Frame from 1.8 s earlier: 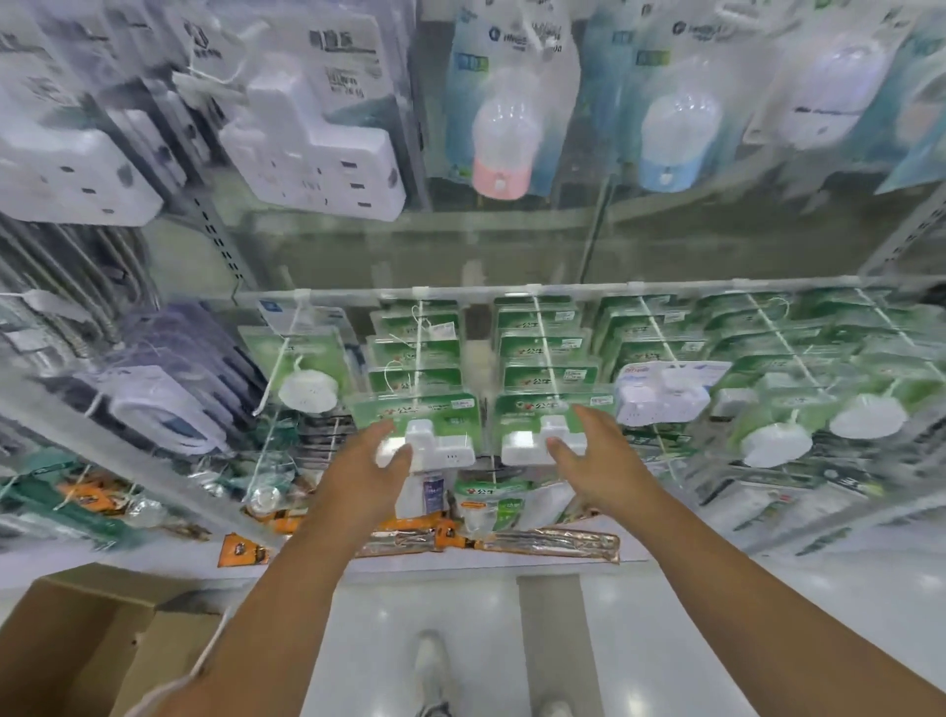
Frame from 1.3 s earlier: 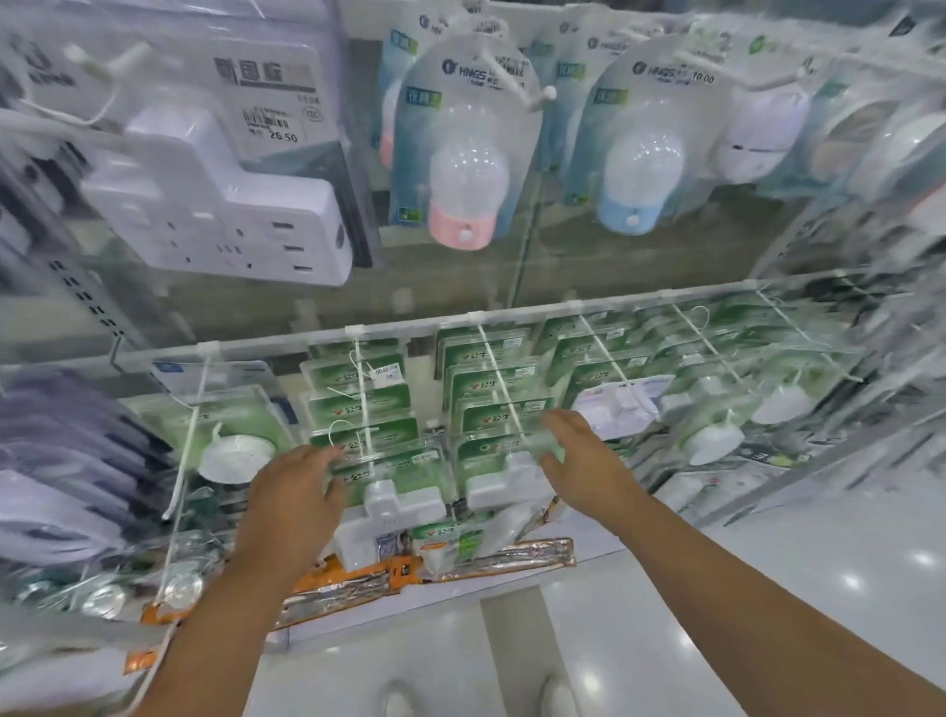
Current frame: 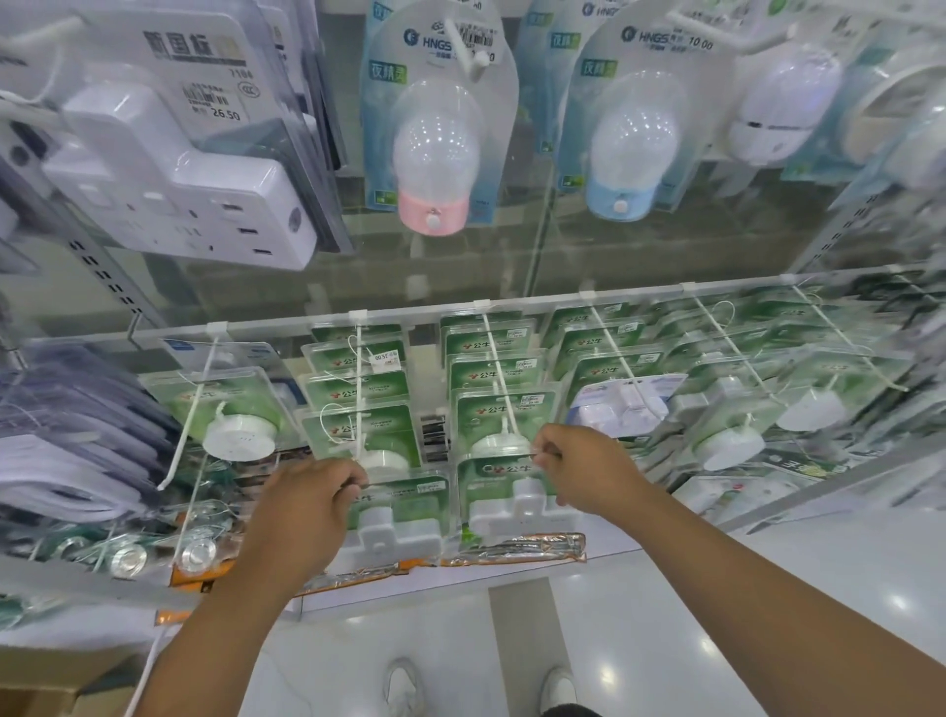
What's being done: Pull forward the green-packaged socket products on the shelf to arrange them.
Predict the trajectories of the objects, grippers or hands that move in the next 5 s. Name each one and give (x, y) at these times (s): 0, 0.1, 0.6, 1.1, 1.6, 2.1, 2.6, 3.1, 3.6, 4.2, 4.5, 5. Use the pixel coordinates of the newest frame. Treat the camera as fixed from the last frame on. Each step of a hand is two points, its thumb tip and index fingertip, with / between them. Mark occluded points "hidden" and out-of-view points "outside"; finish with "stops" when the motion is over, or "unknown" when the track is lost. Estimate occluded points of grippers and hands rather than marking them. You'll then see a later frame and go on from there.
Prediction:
green-packaged T-shaped socket adapter: (389, 525) (406, 525) (527, 522) (565, 506) (530, 501) (528, 468) (525, 457) stops
green-packaged T-shaped socket adapter: (517, 497) (527, 504) (646, 479) (650, 469) (647, 457) (641, 445) (637, 440) (642, 434) stops
green-packaged round socket: (730, 435) (730, 435) (730, 435) (730, 435) (730, 435) (730, 435) (730, 435) (730, 435) (730, 435) (736, 433) (751, 459) (737, 498)
green-packaged round socket: (820, 395) (820, 395) (820, 395) (820, 395) (820, 395) (820, 395) (820, 395) (820, 395) (820, 395) (820, 392) (854, 432) (836, 467)
left hand: (352, 489)/(360, 489) (370, 492)/(378, 492) (497, 491)/(507, 494) (543, 468)/(553, 468) (503, 458)/(514, 455) (501, 428)/(513, 430) (498, 425)/(503, 417) (714, 422)/(700, 389) (798, 404)/(779, 371) (757, 400)/(766, 402) (784, 413)/(793, 415) (768, 455)/(778, 450)
right hand: (545, 453)/(537, 461) (559, 458)/(552, 467) (690, 433)/(677, 434) (685, 418)/(675, 423) (684, 411)/(667, 414) (670, 402)/(658, 407) (669, 404)/(651, 399) (804, 420)/(789, 386) (919, 363)/(904, 340) (886, 366)/(879, 375) (916, 383)/(896, 386) (892, 409)/(869, 410)

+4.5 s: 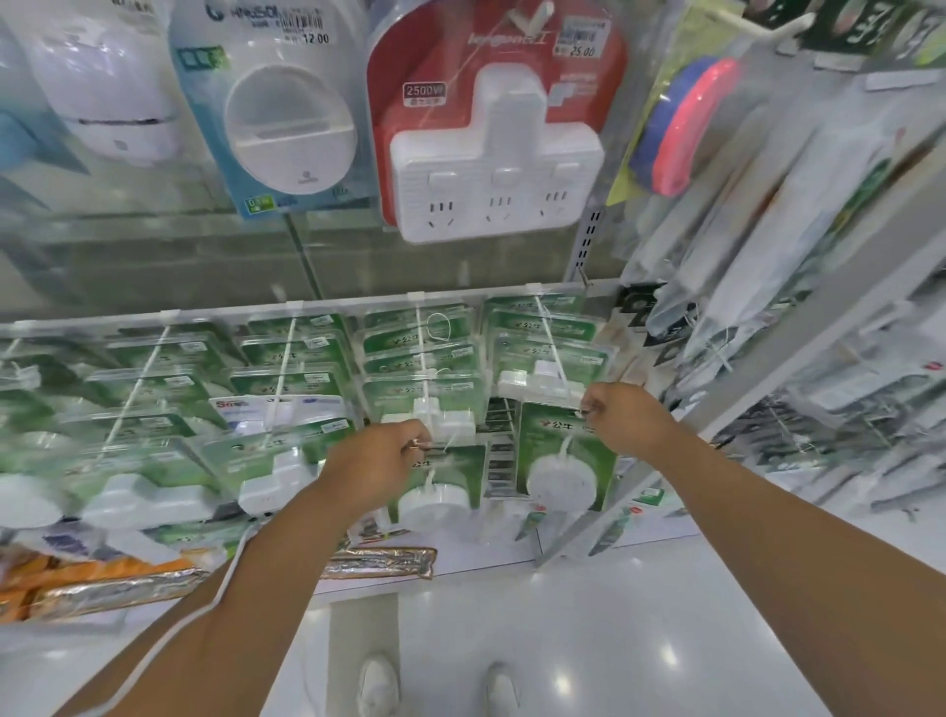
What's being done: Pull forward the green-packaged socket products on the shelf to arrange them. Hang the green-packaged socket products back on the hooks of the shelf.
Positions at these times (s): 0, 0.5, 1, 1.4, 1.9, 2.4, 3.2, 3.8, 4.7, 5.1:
green-packaged round socket: (438, 489) (381, 542) outside outside outside outside hidden hidden hidden hidden
green-packaged round socket: (565, 461) (503, 502) (240, 578) (67, 603) (77, 551) (20, 570) outside outside (1, 553) outside
left hand: (417, 443)/(429, 446) (344, 494)/(357, 489) outside outside outside outside outside outside outside outside
right hand: (597, 411)/(584, 413) (520, 443)/(506, 443) (194, 527)/(184, 523) outside outside outside outside outside outside outside

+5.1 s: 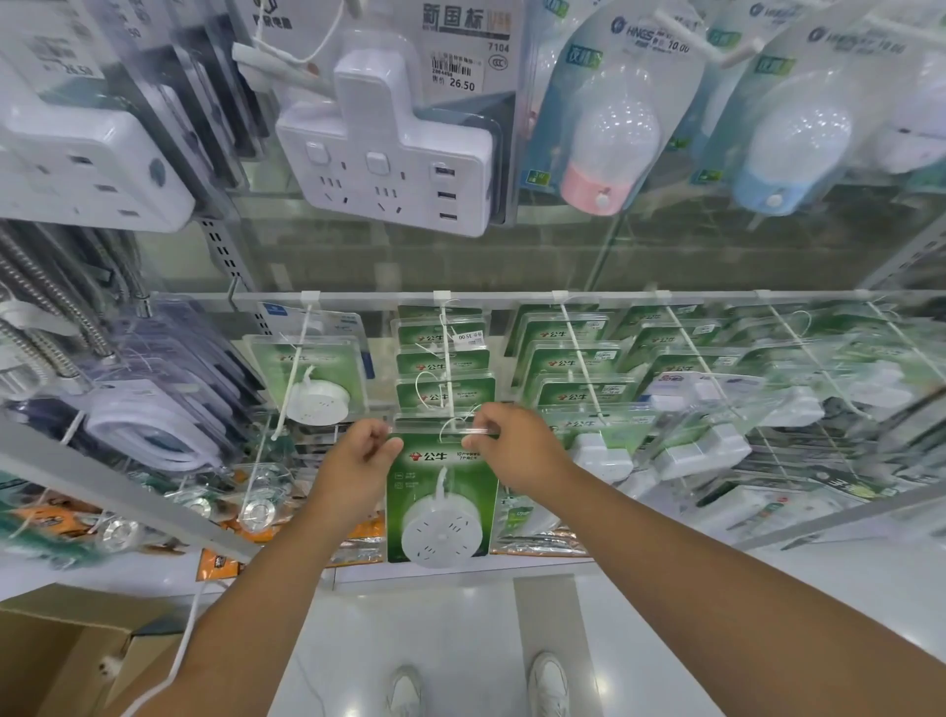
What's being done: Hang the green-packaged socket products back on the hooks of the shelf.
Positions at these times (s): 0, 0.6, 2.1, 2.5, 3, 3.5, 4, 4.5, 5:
green-packaged T-shaped socket adapter: (599, 446) (599, 446) (599, 446) (599, 446) (599, 446) (599, 446) (626, 442) (640, 465) (791, 511)
green-packaged T-shaped socket adapter: (701, 442) (701, 442) (701, 442) (701, 442) (701, 442) (701, 442) (697, 439) (713, 457) (851, 487)
green-packaged round socket: (440, 500) (303, 512) (317, 434) stops
left hand: (398, 438)/(397, 441) (220, 456)/(222, 448) (275, 437)/(263, 399) (481, 525)/(462, 473) (771, 521)/(734, 459) (758, 426)/(737, 391) (579, 416)/(576, 398) (592, 435)/(603, 438) (739, 470)/(733, 465)
right hand: (470, 436)/(481, 437) (312, 444)/(317, 447) (335, 440)/(343, 396) (564, 548)/(565, 486) (844, 536)/(848, 480) (841, 449)/(841, 404) (764, 408)/(744, 396) (771, 419)/(759, 423) (926, 445)/(912, 445)

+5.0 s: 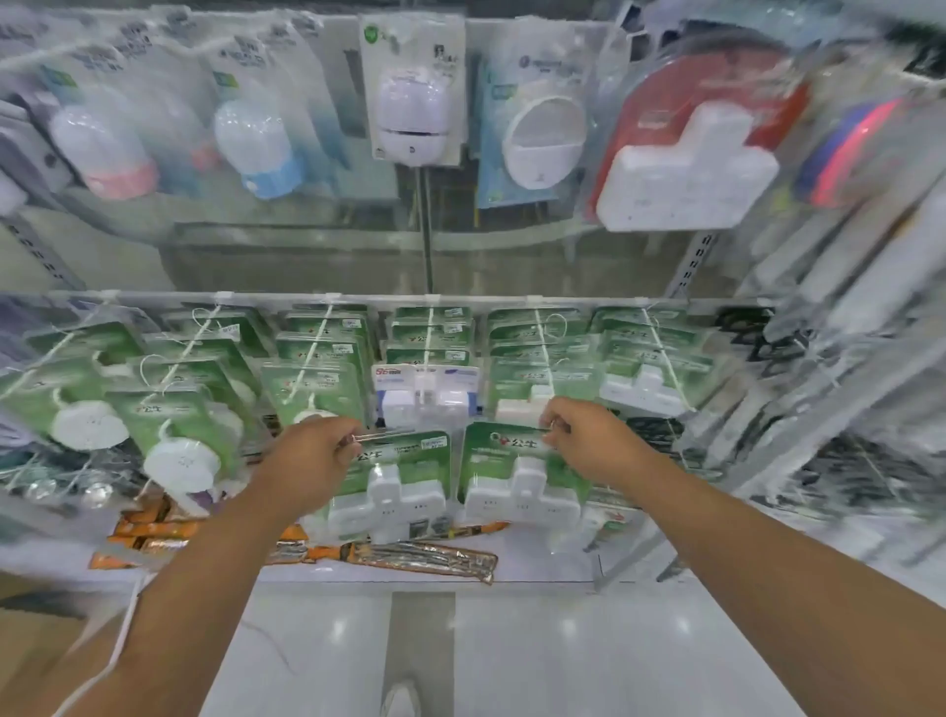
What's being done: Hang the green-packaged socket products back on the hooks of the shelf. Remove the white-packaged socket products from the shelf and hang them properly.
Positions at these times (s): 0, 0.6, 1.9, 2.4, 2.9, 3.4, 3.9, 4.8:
green-packaged T-shaped socket adapter: (387, 482) (529, 455) (552, 433) (544, 420) stops
green-packaged T-shaped socket adapter: (522, 476) (655, 460) (663, 444) (655, 413) (648, 411) stops
left hand: (354, 443)/(359, 439) (507, 413)/(515, 411) (536, 397)/(545, 394) (526, 386)/(537, 383) (518, 392)/(519, 365) (414, 464)/(400, 423) (280, 451)/(270, 416) (258, 371)/(270, 348)
right hand: (553, 428)/(544, 429) (701, 418)/(679, 418) (722, 416)/(695, 408) (705, 393)/(679, 385) (664, 396)/(668, 367) (555, 444)/(567, 396) (437, 420)/(461, 375) (441, 376)/(434, 376)

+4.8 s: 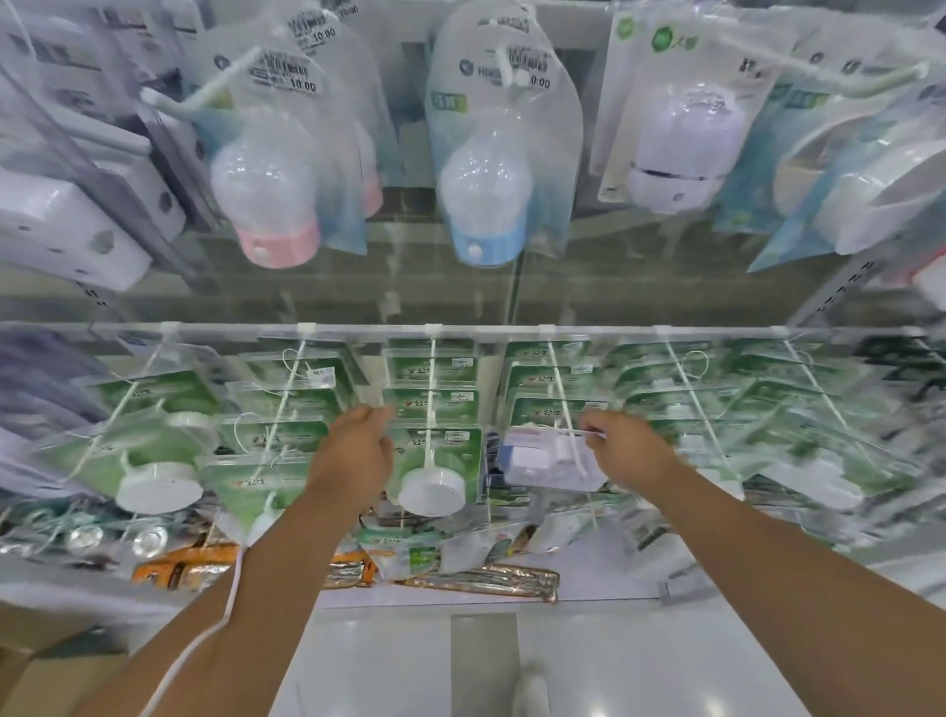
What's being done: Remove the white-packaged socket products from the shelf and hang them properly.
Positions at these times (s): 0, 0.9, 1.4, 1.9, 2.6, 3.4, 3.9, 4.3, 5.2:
green-packaged round socket: (145, 466) (145, 466) (145, 466) (145, 466) (145, 466) (145, 466) (145, 466) (147, 468) (57, 686)
white-packaged socket adapter: (551, 458) (473, 567) (237, 616) (76, 571) (87, 545) (188, 559) (205, 550) (210, 547) (190, 553)
left hand: (385, 435)/(391, 402) (413, 540)/(427, 514) (129, 587)/(145, 608) outside outside/(10, 508) (97, 519)/(115, 520) (16, 481)/(7, 439) (39, 465)/(43, 443) outside
right hand: (595, 435)/(581, 432) (523, 528)/(510, 535) (332, 567)/(348, 507) (278, 547)/(314, 477) (234, 525)/(276, 460) (225, 517)/(225, 513) (237, 512)/(233, 513) (240, 512)/(241, 519) (224, 512)/(219, 511)

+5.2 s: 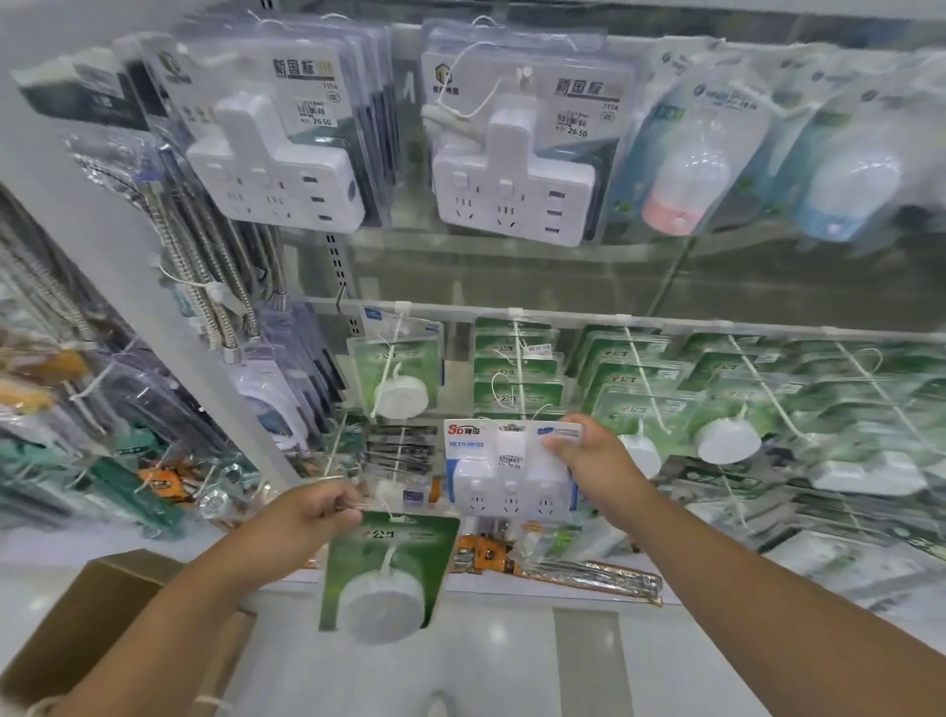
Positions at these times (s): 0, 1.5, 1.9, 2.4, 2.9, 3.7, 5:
green-packaged round socket: (384, 577) (348, 553) (295, 545) (311, 524) (320, 517) (325, 526) (553, 508)
white-packaged socket adapter: (510, 470) (407, 457) (358, 448) (356, 449) (368, 448) (360, 432) (398, 399)
left hand: (359, 513)/(358, 522) (308, 474)/(316, 487) (249, 482)/(263, 489) (261, 454)/(272, 464) (262, 443)/(277, 452) (271, 450)/(286, 458) (507, 435)/(510, 414)
right hand: (546, 437)/(548, 434) (444, 424)/(446, 417) (397, 420)/(397, 413) (395, 423)/(397, 419) (401, 423)/(403, 415) (404, 410)/(404, 408) (614, 469)/(611, 469)

